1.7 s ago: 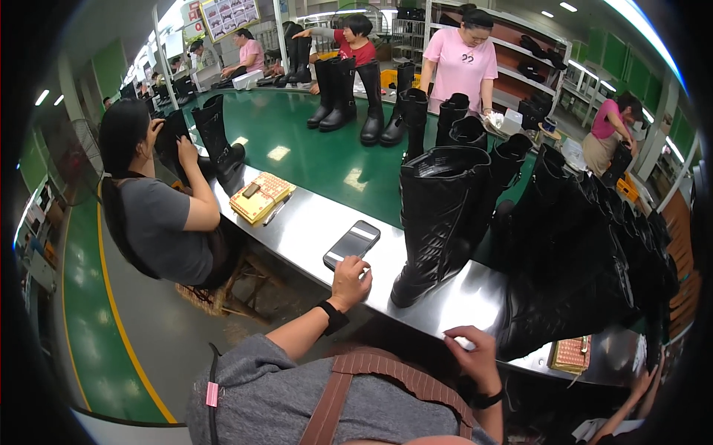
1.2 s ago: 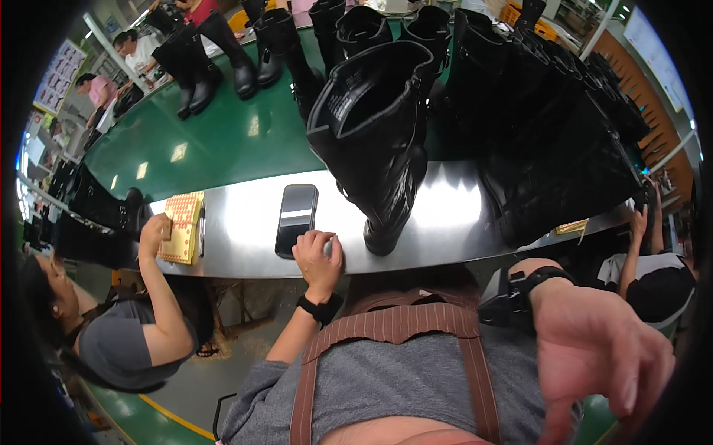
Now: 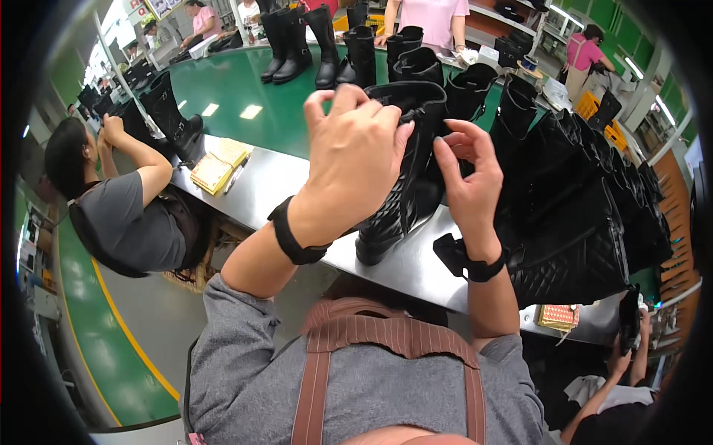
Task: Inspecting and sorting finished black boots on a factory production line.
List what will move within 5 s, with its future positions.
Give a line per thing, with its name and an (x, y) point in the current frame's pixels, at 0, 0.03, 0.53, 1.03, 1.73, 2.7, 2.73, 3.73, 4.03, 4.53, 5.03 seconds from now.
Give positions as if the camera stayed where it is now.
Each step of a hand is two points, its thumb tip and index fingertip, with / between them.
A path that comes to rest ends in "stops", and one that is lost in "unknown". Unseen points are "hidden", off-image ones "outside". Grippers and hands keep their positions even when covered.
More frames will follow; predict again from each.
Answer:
tall black quilted boot: (403, 172) (406, 172) (410, 181) (412, 193) (363, 167) (365, 169) (365, 169) (447, 209) (387, 194) (410, 179) (402, 171)
tall black quilted boot: (563, 247) (563, 247) (563, 247) (563, 247) (563, 247) (564, 268) (563, 264) (497, 241) (481, 240) (457, 202) (439, 201)
left hand: (402, 127)/(397, 111) (406, 130)/(400, 117) (421, 153)/(413, 144) (421, 162)/(418, 151) (380, 258)/(374, 223) (380, 257)/(381, 225) (381, 257)/(383, 223) (403, 273)/(396, 228) (391, 292)/(379, 227) (442, 253)/(373, 174) (423, 226)/(376, 171)
right hand: (435, 145)/(453, 123) (430, 140)/(445, 123) (463, 118)/(461, 112) (508, 102)/(494, 112) (419, 250)/(419, 245) (492, 307)/(505, 292) (491, 312)/(503, 293) (410, 291)/(434, 274) (407, 305)/(430, 287) (395, 287)/(427, 257) (429, 283)/(441, 257)

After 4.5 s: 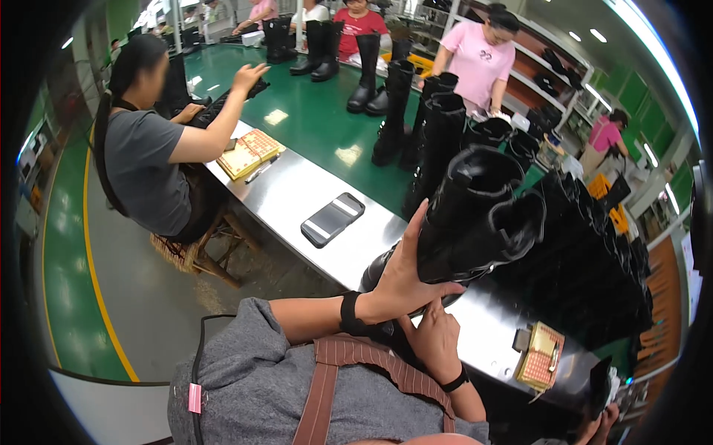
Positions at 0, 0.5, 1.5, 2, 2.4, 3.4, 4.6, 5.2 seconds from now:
tall black quilted boot: (451, 217) (442, 209) (431, 207) (425, 216) (416, 230) (417, 199) stops
tall black quilted boot: (485, 247) (469, 241) (470, 345) (526, 325) (516, 347) (530, 343) (511, 317) (511, 321)
left hand: (458, 291)/(417, 205) (446, 264)/(416, 203) (418, 332)/(442, 287) (422, 222)/(420, 214) (411, 220)/(411, 217) (481, 297)/(481, 289) (443, 248)/(450, 260) (454, 251)/(453, 262)
right hand: (398, 318)/(434, 295) (430, 321)/(446, 298) (494, 292)/(483, 276) (549, 293)/(543, 300) (554, 327)/(550, 337) (548, 341)/(537, 347) (548, 357)/(549, 357) (540, 357)/(544, 354)

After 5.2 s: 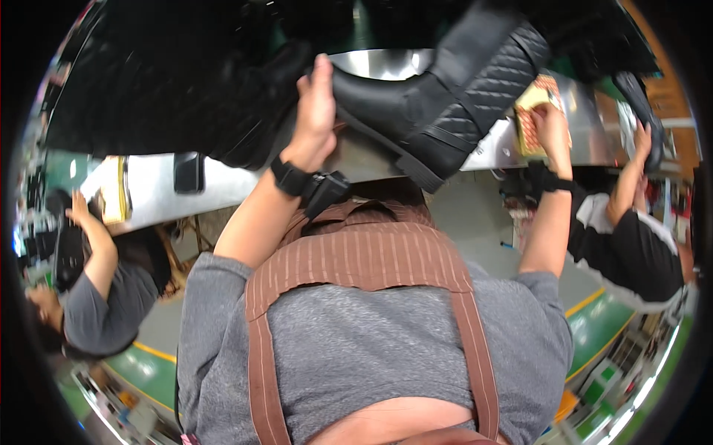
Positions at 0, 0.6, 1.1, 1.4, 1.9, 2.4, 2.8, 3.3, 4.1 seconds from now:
tall black quilted boot: (167, 100) (167, 100) (167, 100) (167, 100) (167, 100) (167, 100) (167, 100) (167, 100) (396, 44)
tall black quilted boot: (457, 100) (449, 99) (458, 94) (454, 98) (459, 99) (457, 72) (445, 95) (488, 102) (506, 63)
small round red sticker: hidden hidden hidden hidden hidden hidden (383, 117) (385, 147) hidden
left hand: (315, 62)/(331, 69) (319, 65)/(323, 77) (323, 61)/(329, 73) (321, 64)/(311, 83) (329, 63)/(326, 69) (326, 57)/(327, 72) (326, 63)/(328, 74) (320, 133)/(311, 116) (424, 134)/(341, 44)
right hand: (532, 112)/(536, 107) (524, 114)/(527, 110) (526, 113)/(528, 109) (526, 114)/(529, 108) (530, 106)/(536, 105) (404, 120)/(412, 112) (446, 83)/(467, 65) (525, 122)/(490, 101) (500, 191)/(614, 61)

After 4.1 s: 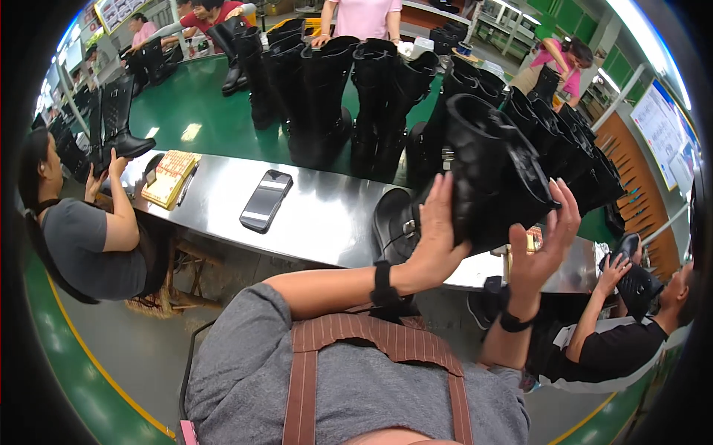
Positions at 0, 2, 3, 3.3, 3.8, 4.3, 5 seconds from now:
tall black quilted boot: (468, 184) (455, 5) hidden hidden hidden hidden hidden
tall black quilted boot: (515, 200) (488, 2) hidden hidden hidden hidden hidden
tall black quilted boot: (294, 100) (294, 100) (294, 100) (294, 100) (280, 89) (251, 90) (366, 158)
tall black quilted boot: (328, 100) (328, 100) (328, 100) (328, 100) (315, 87) (292, 80) (459, 180)
left hand: (464, 240)/(443, 175) (262, 219)/(243, 183) (263, 222)/(253, 190) (260, 215)/(253, 188) (324, 125)/(301, 113) (277, 82)/(252, 82) (397, 234)/(406, 200)

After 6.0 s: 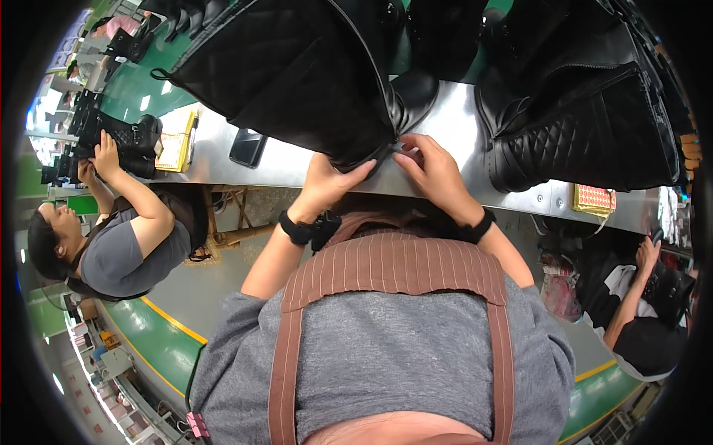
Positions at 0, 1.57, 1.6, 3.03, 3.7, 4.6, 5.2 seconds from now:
tall black quilted boot: (306, 89) (265, 90) (265, 90) (265, 90) (265, 90) (265, 90) (363, 84)
tall black quilted boot: (579, 133) (579, 127) (577, 125) (594, 132) (584, 117) (568, 123) (517, 101)
left hand: (374, 166)/(363, 138) (355, 170)/(328, 159) (367, 172)/(353, 158) (591, 115)/(622, 47) (584, 109)/(568, 130) (316, 194)/(298, 175) (415, 182)/(402, 153)
right hand: (398, 158)/(406, 145) (495, 177)/(524, 153) (495, 174)/(520, 153) (499, 181)/(508, 157) (500, 179)/(514, 147) (499, 186)/(505, 159) (436, 174)/(467, 139)

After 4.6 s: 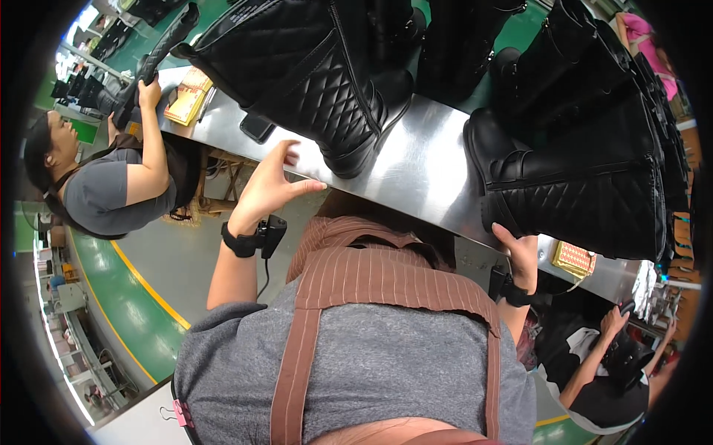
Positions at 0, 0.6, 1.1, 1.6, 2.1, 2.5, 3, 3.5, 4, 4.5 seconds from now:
tall black quilted boot: (312, 83) (409, 100) (396, 96) (408, 92) (395, 102) (390, 100) (396, 102) (405, 93) (399, 95) (392, 101)
tall black quilted boot: (574, 189) (534, 158) (513, 153) (509, 154) (503, 154) (505, 154) (508, 159) (511, 158) (510, 161) (511, 169)
left hand: (324, 187)/(310, 163) (419, 202)/(414, 172) (402, 208)/(406, 174) (411, 207)/(416, 177) (404, 205)/(409, 178) (394, 203)/(404, 181) (392, 203)/(410, 185) (396, 200)/(420, 189) (396, 199)/(417, 186) (396, 200)/(413, 190)
right hand: (495, 227)/(506, 204) (441, 200)/(478, 177) (429, 211)/(478, 185) (429, 208)/(485, 185) (429, 209)/(483, 184) (430, 207)/(485, 183) (429, 211)/(477, 187) (429, 211)/(480, 190) (428, 210)/(473, 189) (427, 215)/(469, 191)

